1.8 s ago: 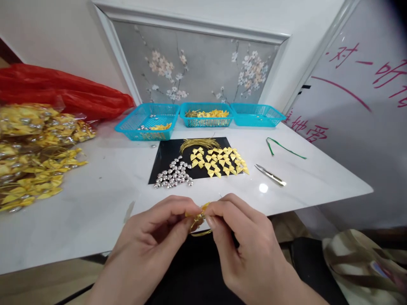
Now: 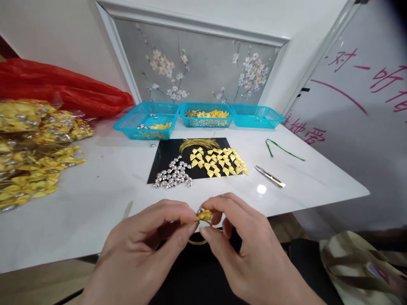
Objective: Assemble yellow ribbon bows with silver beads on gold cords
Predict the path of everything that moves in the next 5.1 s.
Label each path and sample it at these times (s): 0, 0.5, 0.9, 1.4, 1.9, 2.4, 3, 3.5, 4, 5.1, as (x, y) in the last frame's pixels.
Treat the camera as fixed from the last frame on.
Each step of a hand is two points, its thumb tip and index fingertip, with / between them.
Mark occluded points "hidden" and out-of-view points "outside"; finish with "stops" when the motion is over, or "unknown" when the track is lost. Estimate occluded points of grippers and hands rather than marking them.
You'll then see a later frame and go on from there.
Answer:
yellow ribbon bow with silver bead: (203, 216) (199, 220) (198, 214) (190, 204) (193, 205) (196, 207) (195, 206) (196, 207) (195, 207) (196, 211)
gold cord: (197, 242) (198, 240) (195, 246) (189, 232) (184, 231) (197, 237) (196, 236) (197, 235) (196, 236) (193, 236)
sewing needle with thread: hidden hidden hidden (242, 177) (220, 203) (200, 226) (200, 222) stops
left hand: (189, 222)/(192, 226) (191, 224)/(194, 226) (192, 217)/(191, 216) (189, 210)/(187, 208) (194, 209)/(186, 207) (194, 214)/(184, 207) (187, 218)/(181, 206) (186, 220)/(182, 205) (185, 223)/(182, 207) (192, 225)/(181, 210)
right hand: (209, 225)/(201, 216) (208, 218)/(203, 228) (213, 203)/(204, 201) (240, 188)/(224, 167) unknown

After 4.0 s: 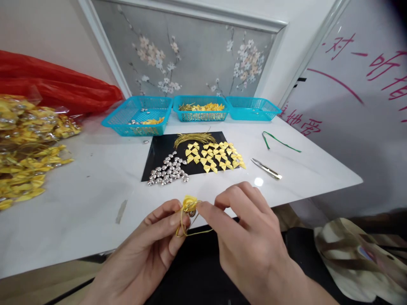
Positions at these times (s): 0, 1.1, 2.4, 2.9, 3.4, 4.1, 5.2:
yellow ribbon bow with silver bead: (189, 205) (189, 210) (183, 203) (179, 210) (181, 210) (175, 211) (194, 223)
gold cord: (191, 234) (188, 234) (182, 238) (175, 244) (183, 240) (182, 233) (151, 235)
sewing needle with thread: (195, 219) (195, 219) (209, 200) hidden hidden hidden hidden
left hand: (180, 221)/(176, 205) (187, 223)/(174, 209) (182, 209)/(177, 204) (179, 212)/(177, 210) (174, 221)/(175, 224) (173, 217)/(174, 214) (165, 183)/(162, 187)
right hand: (218, 209)/(197, 208) (204, 202)/(195, 214) (220, 200)/(219, 217) (238, 180)/(228, 180) (197, 213)/(178, 217) (193, 211)/(177, 219) (194, 180)/(186, 182)

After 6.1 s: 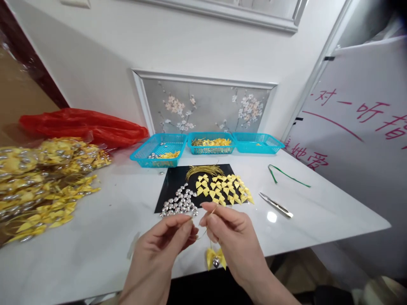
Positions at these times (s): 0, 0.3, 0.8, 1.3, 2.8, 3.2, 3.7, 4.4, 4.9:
yellow ribbon bow with silver bead: (216, 259) (216, 259) (216, 259) (216, 259) (216, 259) (216, 259) (216, 259) (216, 259) (222, 249)
gold cord: (201, 236) (202, 244) (199, 230) (197, 237) (198, 258) (199, 256) (195, 257) (212, 247) (271, 245)
sewing needle with thread: hidden hidden hidden (200, 225) (210, 221) (210, 219) hidden hidden hidden
left hand: (196, 221)/(192, 220) (191, 230)/(186, 229) (178, 231)/(193, 228) (175, 240)/(186, 234) (181, 241)/(194, 233) (191, 237)/(199, 232) (186, 237)/(195, 237) (207, 234)/(214, 239) (217, 253)/(216, 252)
right hand: (206, 214)/(196, 209) (203, 227)/(199, 224) (207, 230)/(201, 249) (205, 238)/(207, 260) (214, 238)/(200, 246) (216, 236)/(202, 248) (209, 239)/(200, 236) (225, 238)/(215, 249) (261, 229)/(258, 239)

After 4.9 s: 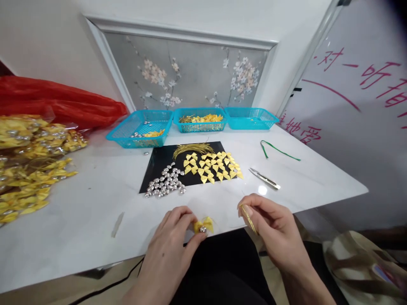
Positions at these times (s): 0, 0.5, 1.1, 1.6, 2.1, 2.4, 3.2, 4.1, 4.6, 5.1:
yellow ribbon bow with silver bead: (203, 225) (206, 220) (186, 238) (171, 230) (173, 229) (185, 226) (202, 212) (176, 215) (185, 229) (187, 234)
gold cord: (249, 219) (237, 216) (213, 216) (186, 260) (187, 249) (199, 235) (214, 209) (273, 183) (194, 260) (194, 267)
sewing needle with thread: hidden hidden hidden hidden hidden hidden hidden hidden (204, 206) (202, 214)
left hand: (199, 229)/(198, 228) (201, 217)/(202, 224) (190, 219)/(180, 227) (187, 218)/(178, 198) (169, 231)/(175, 210) (179, 215)/(191, 211) (192, 196)/(204, 201) (179, 212)/(177, 211) (182, 232)/(187, 227) (183, 229)/(187, 228)
right hand: (240, 206)/(237, 215) (230, 204)/(228, 213) (207, 204)/(201, 212) (183, 233)/(174, 250) (196, 221)/(172, 228) (201, 208)/(191, 222) (203, 197)/(201, 206) (255, 172)/(249, 179) (203, 232)/(189, 253) (205, 235)/(189, 248)

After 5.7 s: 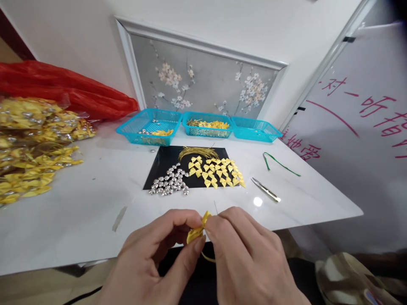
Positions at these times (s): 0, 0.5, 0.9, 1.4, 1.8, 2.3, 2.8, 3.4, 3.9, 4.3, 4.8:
yellow ribbon bow with silver bead: (200, 228) (200, 225) (200, 229) (197, 234) (195, 232) (191, 219) (188, 219) (191, 216) (191, 207) stops
gold cord: (209, 258) (203, 259) (209, 267) (206, 268) (203, 264) (196, 242) (189, 244) (182, 246) (200, 189) (184, 222) (167, 234)
sewing needle with thread: (216, 208) (218, 206) (215, 209) (211, 213) (208, 208) (205, 202) (202, 196) hidden hidden hidden hidden
left hand: (199, 238)/(196, 228) (195, 230)/(196, 226) (193, 234)/(194, 234) (192, 234)/(192, 232) (190, 230)/(187, 228) (185, 218)/(185, 221) (184, 214)/(183, 219) (193, 209)/(191, 215) (190, 208)/(191, 205) (169, 204)/(175, 202) unknown
right hand: (221, 230)/(205, 242) (214, 232)/(202, 232) (216, 226)/(211, 222) (212, 228)/(197, 240) (210, 226)/(193, 235) (204, 216)/(191, 225) (202, 213)/(188, 213) (201, 223)/(185, 229) (205, 202)/(201, 210) (203, 217)/(186, 226) (203, 208)/(189, 213)

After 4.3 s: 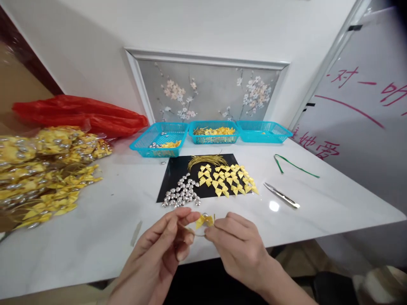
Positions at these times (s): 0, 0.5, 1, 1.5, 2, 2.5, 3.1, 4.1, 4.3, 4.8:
gold cord: (200, 236) (184, 248) (210, 236) (209, 244) (210, 246) (209, 249) (209, 249) (211, 253) (211, 257) (211, 258)
right hand: (219, 230)/(202, 240) (217, 220)/(204, 225) (211, 214)/(212, 212) (221, 229)/(212, 224) (221, 231)/(213, 231) (227, 235)/(210, 238) (221, 241)/(206, 241) (214, 235)/(199, 242) (213, 235)/(199, 246) (218, 236)/(204, 248)

